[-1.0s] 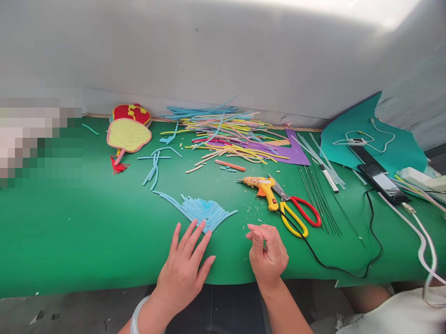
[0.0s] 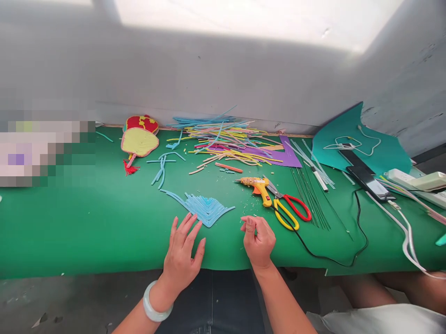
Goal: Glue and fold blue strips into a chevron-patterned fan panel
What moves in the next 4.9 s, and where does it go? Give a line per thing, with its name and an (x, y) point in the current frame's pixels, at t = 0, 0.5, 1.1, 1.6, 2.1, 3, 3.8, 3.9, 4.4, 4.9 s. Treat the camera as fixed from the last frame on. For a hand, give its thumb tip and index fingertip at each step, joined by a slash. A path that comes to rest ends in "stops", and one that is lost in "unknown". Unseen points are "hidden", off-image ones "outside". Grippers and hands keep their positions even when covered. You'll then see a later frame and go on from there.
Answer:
light blue pipe cleaner strip: (219, 135) (219, 135) (219, 135) (219, 135) (219, 135) (219, 135) (219, 135) (219, 135) (221, 137) (231, 186)
left hand: (199, 239)/(204, 223) (200, 240)/(204, 224) (199, 239)/(193, 221) (198, 237)/(186, 219) (199, 237)/(186, 220) (201, 233)/(201, 212) (214, 149)/(212, 143) (214, 150)/(211, 144) (217, 149)/(214, 143) (203, 203)/(210, 207)
right hand: (249, 219)/(242, 221) (248, 220)/(241, 222) (247, 220)/(241, 223) (247, 219)/(241, 222) (248, 220)/(242, 223) (240, 213)/(237, 212) (239, 181)/(235, 179) (239, 181)/(235, 178) (239, 181)/(235, 179) (227, 213)/(224, 200)

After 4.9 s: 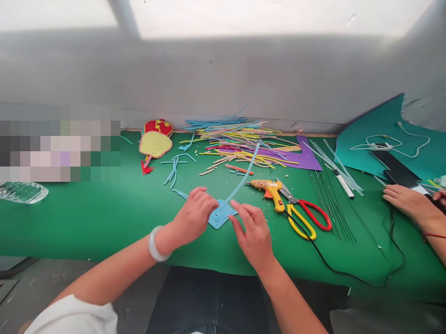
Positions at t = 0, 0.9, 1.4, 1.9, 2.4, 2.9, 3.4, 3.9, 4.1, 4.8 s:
light blue pipe cleaner strip: (237, 189) (214, 237) (207, 235) (209, 230) (202, 223) (208, 219) stops
left hand: (211, 204)/(218, 209) (185, 239)/(197, 245) (182, 235)/(193, 239) (182, 229)/(190, 233) (186, 243)/(202, 234) (207, 248)/(212, 230) stops
right hand: (234, 216)/(231, 203) (228, 241)/(223, 233) (218, 237)/(214, 233) (216, 234)/(215, 236) (215, 231)/(212, 234) (215, 230)/(212, 232) (216, 230)/(212, 231) (215, 231)/(210, 230) (216, 231)/(211, 230) (219, 231)/(214, 230)

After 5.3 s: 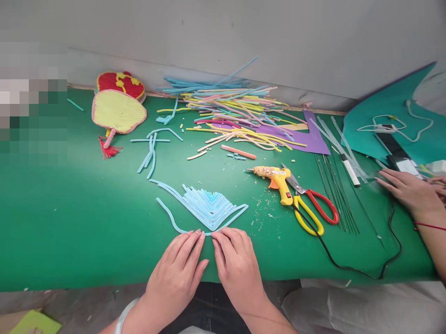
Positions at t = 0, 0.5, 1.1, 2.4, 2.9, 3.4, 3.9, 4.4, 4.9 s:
left hand: (202, 257)/(205, 238) (209, 263)/(206, 239) (208, 261)/(206, 237) (209, 259)/(208, 234) (208, 258)/(209, 234) (204, 254)/(208, 235) (204, 258)/(208, 235) (212, 263)/(213, 237) (216, 265)/(214, 235)
right hand: (219, 241)/(212, 235) (222, 249)/(212, 237) (224, 251)/(212, 237) (223, 253)/(209, 240) (223, 257)/(209, 243) (222, 258)/(209, 245) (226, 258)/(210, 243) (234, 248)/(224, 230) (235, 238)/(226, 223)

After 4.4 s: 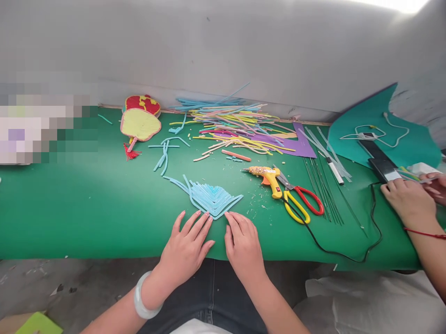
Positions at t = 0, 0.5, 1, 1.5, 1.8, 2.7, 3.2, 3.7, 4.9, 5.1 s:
right hand: (231, 228)/(223, 214) (232, 220)/(225, 208) (230, 220)/(224, 208) (228, 220)/(222, 208) (227, 220)/(222, 208) (226, 210)/(231, 196) (228, 222)/(235, 205) (228, 212)/(234, 197) stops

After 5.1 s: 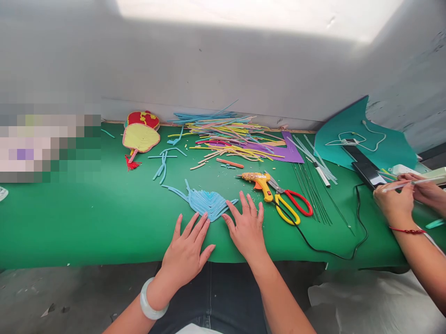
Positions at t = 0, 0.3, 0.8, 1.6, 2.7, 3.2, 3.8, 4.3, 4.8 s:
left hand: (213, 243)/(213, 221) (213, 244)/(213, 220) (213, 244)/(213, 220) (213, 244)/(213, 221) (215, 245)/(213, 222) (213, 244)/(213, 221) (203, 226)/(200, 207) (192, 220)/(195, 210) (188, 206)/(190, 209)
right hand: (224, 214)/(227, 202) (226, 215)/(228, 202) (228, 217)/(230, 205) (222, 222)/(219, 210) (215, 219)/(212, 210) stops

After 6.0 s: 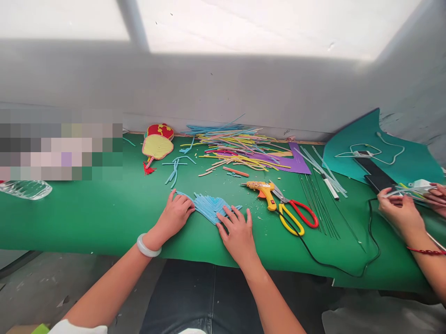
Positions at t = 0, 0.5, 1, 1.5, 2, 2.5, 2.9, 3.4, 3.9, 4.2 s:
light blue pipe cleaner strip: (212, 222) (212, 222) (212, 222) (212, 222) (212, 222) (212, 223) (216, 221) (216, 223) (217, 227) (219, 233)
left hand: (193, 207)/(193, 210) (191, 207)/(191, 209) (193, 209)/(191, 209) (191, 206)/(192, 208) (192, 208)/(194, 210) (192, 209)/(195, 207) (219, 239)/(224, 219) (219, 240)/(222, 218) (214, 202)/(214, 195) (216, 197)/(213, 196)
right hand: (219, 223)/(216, 215) (219, 223)/(216, 215) (219, 223)/(216, 216) (219, 223)/(217, 216) (218, 224)/(219, 211) (219, 225)/(218, 214) (221, 225)/(222, 212) (222, 224)/(221, 214) (219, 225)/(219, 226) (220, 224)/(221, 227)

